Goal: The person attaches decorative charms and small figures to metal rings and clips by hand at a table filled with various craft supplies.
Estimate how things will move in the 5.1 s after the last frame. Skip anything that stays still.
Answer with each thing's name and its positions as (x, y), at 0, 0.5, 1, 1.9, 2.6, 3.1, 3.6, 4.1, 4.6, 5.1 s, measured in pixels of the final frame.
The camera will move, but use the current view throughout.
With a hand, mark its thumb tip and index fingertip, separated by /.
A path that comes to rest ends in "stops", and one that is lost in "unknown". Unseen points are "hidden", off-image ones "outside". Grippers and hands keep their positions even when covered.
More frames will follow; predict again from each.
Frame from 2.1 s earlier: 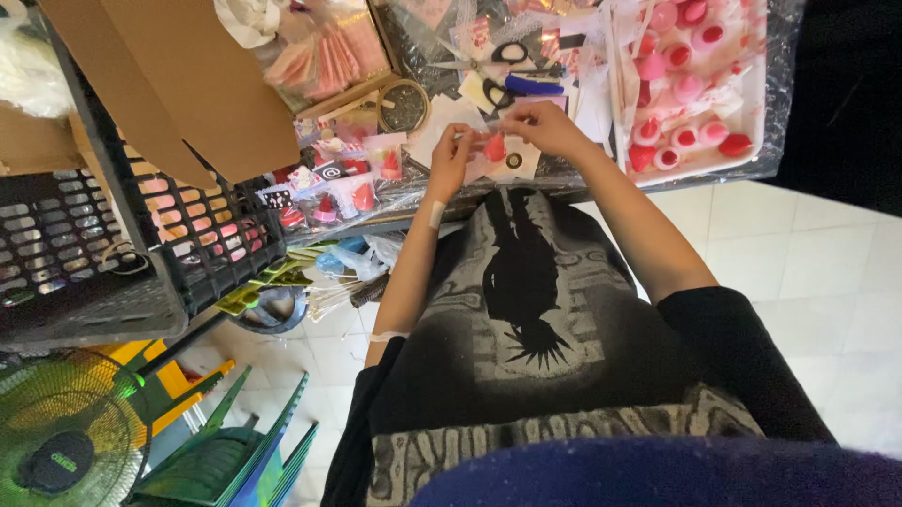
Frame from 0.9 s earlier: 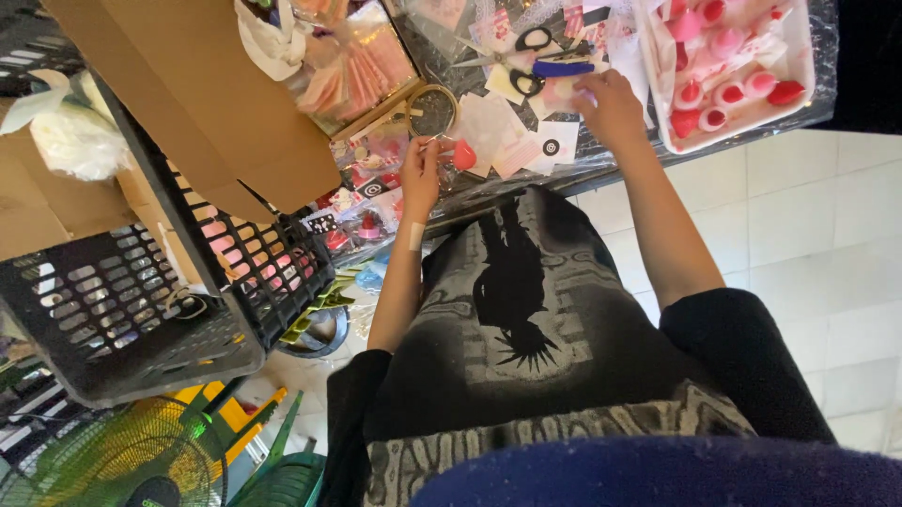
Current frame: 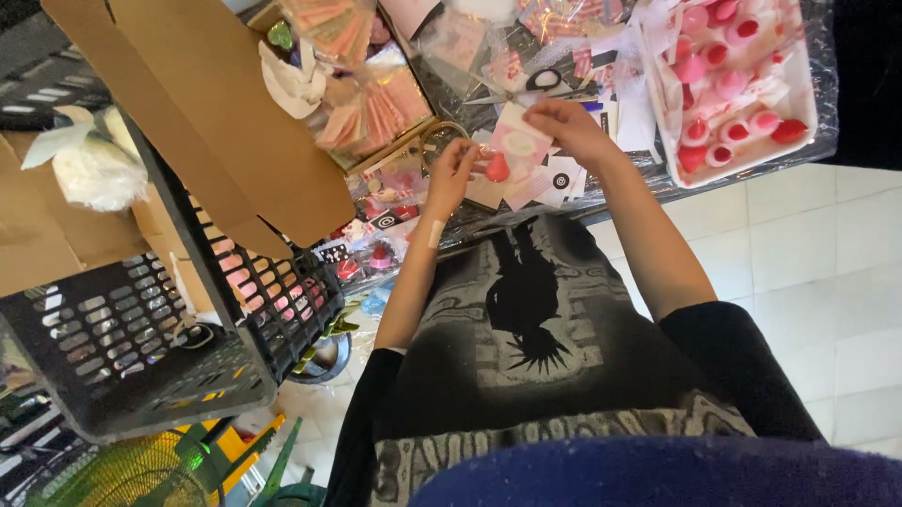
left hand: (475, 150)/(478, 150) (490, 155)/(493, 149) (480, 145)/(486, 140) (470, 137)/(477, 130) (477, 143)/(485, 139) (482, 138)/(479, 129) (476, 136)/(477, 134) (494, 158)/(488, 143) stops
right hand: (534, 114)/(528, 113) (522, 155)/(523, 126) (511, 140)/(519, 137) (521, 140)/(510, 128) (512, 143)/(500, 115) (507, 137)/(496, 118) (508, 143)/(500, 122) (514, 137)/(509, 118) (513, 147)/(508, 128) (517, 147)/(512, 130)

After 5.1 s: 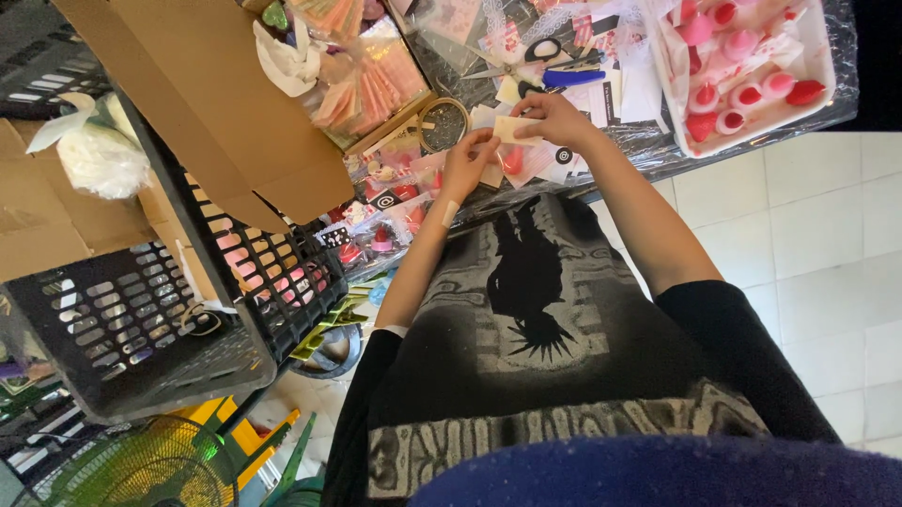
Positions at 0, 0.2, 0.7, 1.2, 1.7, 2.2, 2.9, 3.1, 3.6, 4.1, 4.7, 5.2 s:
clear bag with red drop-shaped charm: (512, 159) (513, 160) (511, 152) (514, 154) (513, 153) (516, 150) (512, 151) (511, 153) (515, 150) (515, 137) (518, 147) (518, 147)
pink and cream folded header card: (517, 131) (516, 132) (504, 126) (507, 125) (505, 125) (508, 124) (509, 124) (512, 125) (509, 123) (457, 93) (463, 111) hidden
left hand: (497, 141)/(494, 133) (495, 141)/(495, 137) (482, 136)/(483, 134) (486, 138)/(485, 134) (485, 140)/(484, 137) (488, 140)/(487, 139) (487, 138)/(487, 133) (491, 140)/(491, 135) (487, 137)/(486, 130) (441, 116)/(440, 111) (462, 140)/(450, 125) (476, 150)/(472, 145)
right hand: (519, 135)/(514, 118) (519, 136)/(512, 120) (528, 138)/(528, 112) (530, 140)/(531, 104) (531, 138)/(532, 112) (534, 129)/(535, 116) (520, 148)/(521, 120) (520, 149)/(519, 129) (525, 144)/(522, 135) (536, 131)/(536, 114) (591, 139)/(603, 115) (560, 175)/(563, 164)

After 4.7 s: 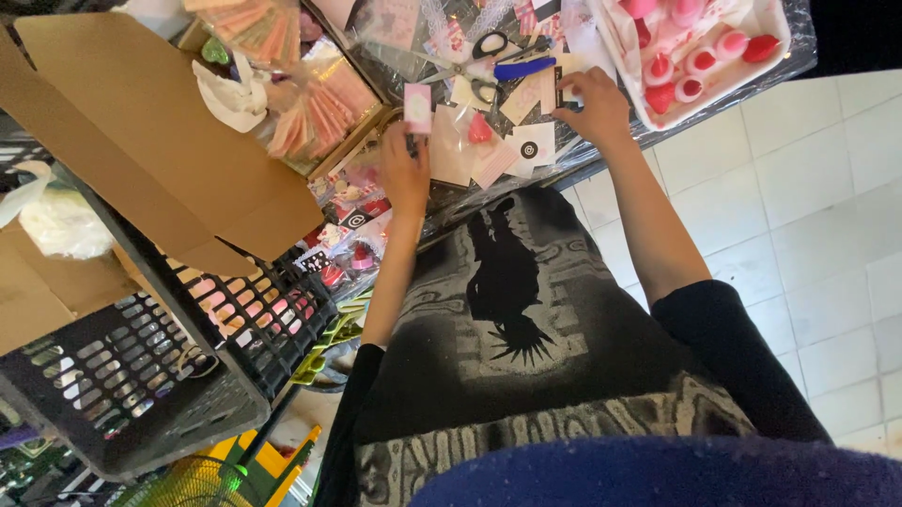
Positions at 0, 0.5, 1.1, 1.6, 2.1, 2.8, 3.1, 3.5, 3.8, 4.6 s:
clear bag with red drop-shaped charm: (479, 128) (479, 128) (479, 128) (479, 128) (479, 128) (500, 137) (487, 154) (474, 159) (472, 160) (463, 169)
pink and cream folded header card: (417, 108) hidden hidden (423, 154) (456, 154) (510, 81) (488, 97) (471, 120) (477, 121) (483, 111)
clear packet with coral charm and pale header: (391, 224) (391, 224) (391, 224) (391, 224) (391, 224) (391, 224) (391, 224) (391, 224) (391, 224) (417, 216)
left hand: (421, 138)/(406, 124) (437, 146)/(432, 141) (439, 167)/(426, 150) (427, 161)/(416, 151) (440, 145)/(446, 133) (480, 129)/(482, 129) (475, 135)/(472, 131) (457, 143)/(457, 141) (454, 141)/(453, 138) (399, 214)/(378, 223)
right hand: (554, 115)/(563, 88) (530, 156)/(531, 144) (488, 119)/(496, 99) (492, 125)/(491, 111) (469, 161)/(455, 133) (525, 87)/(527, 66) (504, 100)/(501, 88) (485, 118)/(481, 102) (491, 120)/(487, 104) (495, 110)/(491, 99)

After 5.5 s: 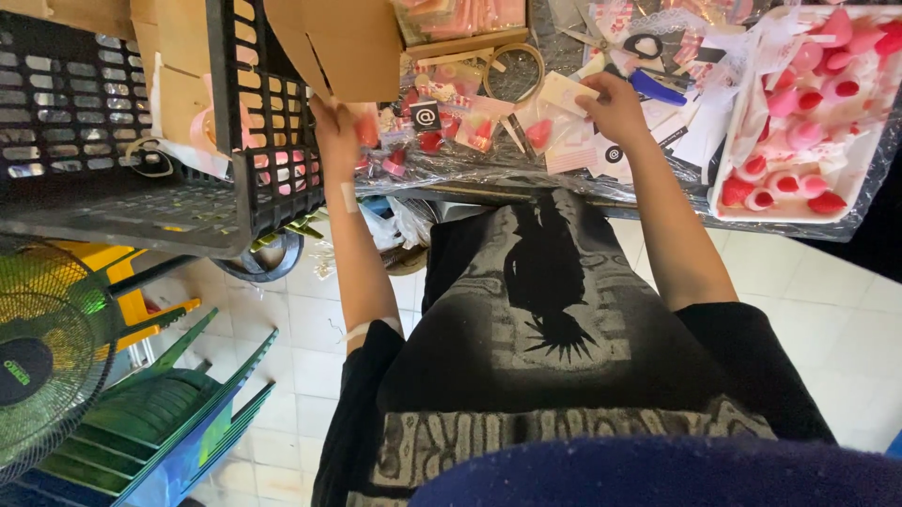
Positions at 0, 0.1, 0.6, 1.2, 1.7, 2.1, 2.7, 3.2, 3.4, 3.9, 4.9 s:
clear bag with red drop-shaped charm: (538, 132) (538, 132) (538, 132) (538, 132) (538, 132) (538, 132) (538, 132) (538, 132) (543, 129) (552, 121) (555, 112)
pink and cream folded header card: (568, 94) (570, 94) (573, 90) (578, 86) (577, 87) (576, 87) (579, 84) (593, 82) (593, 85) (598, 75) (589, 80)
clear packet with coral charm and pale header: (365, 128) (367, 123) (374, 125) hidden hidden hidden hidden (398, 122) stops
charm packet with black @ header: (424, 117) (424, 117) (424, 117) (431, 146) (432, 135) (435, 123) (429, 124) (433, 116) stops
left hand: (338, 107)/(318, 87) (344, 89)/(325, 71) (355, 119)/(333, 97) (446, 145)/(435, 137) (444, 145)/(436, 136) (458, 126)/(433, 93) (452, 135)/(435, 103) (543, 125)/(550, 98) (551, 106)/(563, 73) (555, 105)/(552, 97) (545, 92)/(533, 83)
right hand: (579, 98)/(582, 86) (581, 98)/(584, 85) (584, 93)/(587, 80) (589, 92)/(594, 80) (588, 93)/(592, 81) (585, 93)/(589, 83) (590, 91)/(593, 81) (601, 94)/(605, 83) (600, 96)/(604, 86) (596, 94)/(619, 74) (581, 96)/(584, 94)

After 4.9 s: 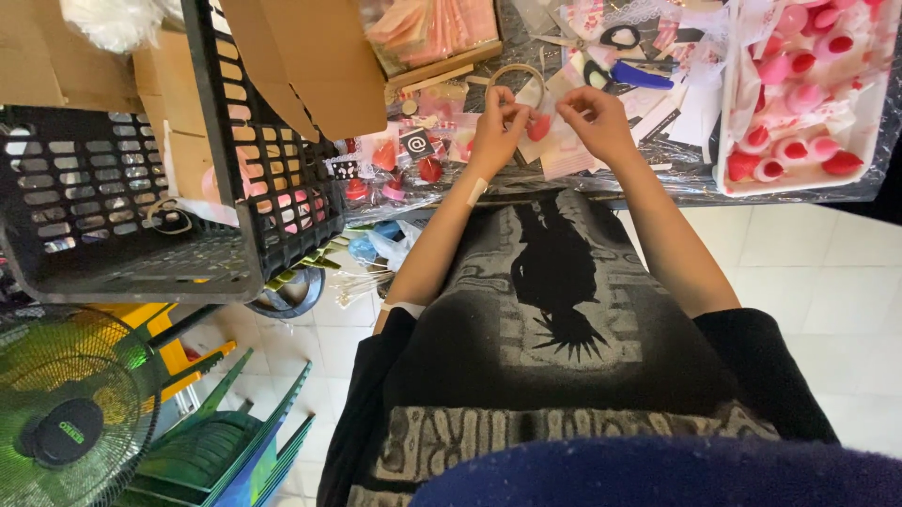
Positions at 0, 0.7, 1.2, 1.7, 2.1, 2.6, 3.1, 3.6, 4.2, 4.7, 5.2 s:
clear bag with red drop-shaped charm: (537, 125) (541, 143) (540, 141) (540, 139) (532, 142) (536, 146) (532, 145) (530, 146) (533, 146) (528, 136) (527, 136)
pink and cream folded header card: (564, 86) (564, 86) (564, 86) (564, 86) (574, 96) (547, 118) (545, 117) (543, 119) (544, 117) (529, 106) (532, 103)
left hand: (525, 107)/(512, 100) (521, 123)/(521, 110) (521, 123)/(516, 118) (517, 125)/(518, 120) (512, 124)/(511, 122) (515, 124)/(508, 117) (509, 121)/(512, 118) (510, 123)/(512, 115) (518, 124)/(515, 110) (502, 114)/(502, 106) (506, 112)/(505, 102)
right hand: (560, 106)/(564, 103) (562, 110)/(570, 107) (554, 126)/(560, 119) (556, 120)/(559, 110) (579, 112)/(589, 92) (558, 122)/(557, 107) (555, 121)/(553, 108) (553, 126)/(551, 113) (552, 124)/(549, 111) (544, 136)/(544, 117) (542, 132)/(539, 117)

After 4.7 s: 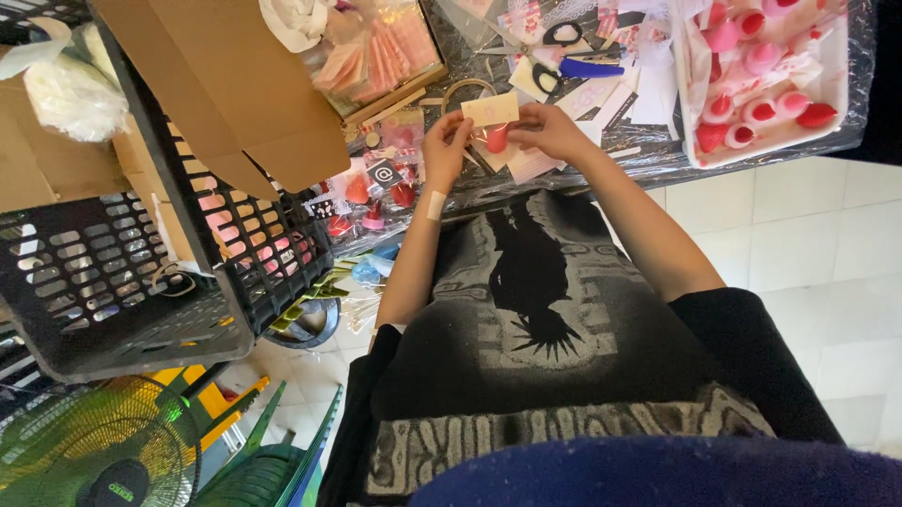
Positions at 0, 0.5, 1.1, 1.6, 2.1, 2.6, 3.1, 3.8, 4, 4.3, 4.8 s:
clear bag with red drop-shaped charm: (496, 138) (495, 138) (501, 137) (499, 136) (499, 135) (497, 136) (494, 139) (489, 139) (487, 144) (463, 128) (461, 124)
pink and cream folded header card: (490, 110) (492, 106) (494, 106) (495, 107) (493, 105) (494, 109) (492, 109) (492, 111) (491, 116) (453, 101) (447, 92)
left hand: (468, 121)/(467, 114) (470, 119)/(468, 110) (472, 119)/(470, 109) (472, 120)/(471, 109) (472, 119)/(469, 108) (473, 124)/(470, 114) (470, 122)/(467, 112) (469, 122)/(468, 113) (468, 125)/(465, 119) (438, 120)/(438, 113) (428, 112)/(428, 104)
right hand: (510, 136)/(508, 117) (507, 132)/(503, 118) (510, 130)/(506, 120) (508, 127)/(509, 113) (518, 107)/(520, 107) (518, 108)/(518, 108) (516, 110)/(516, 111) (514, 115)/(516, 112) (513, 121)/(516, 116) (602, 66)/(603, 55) (564, 136)/(566, 125)

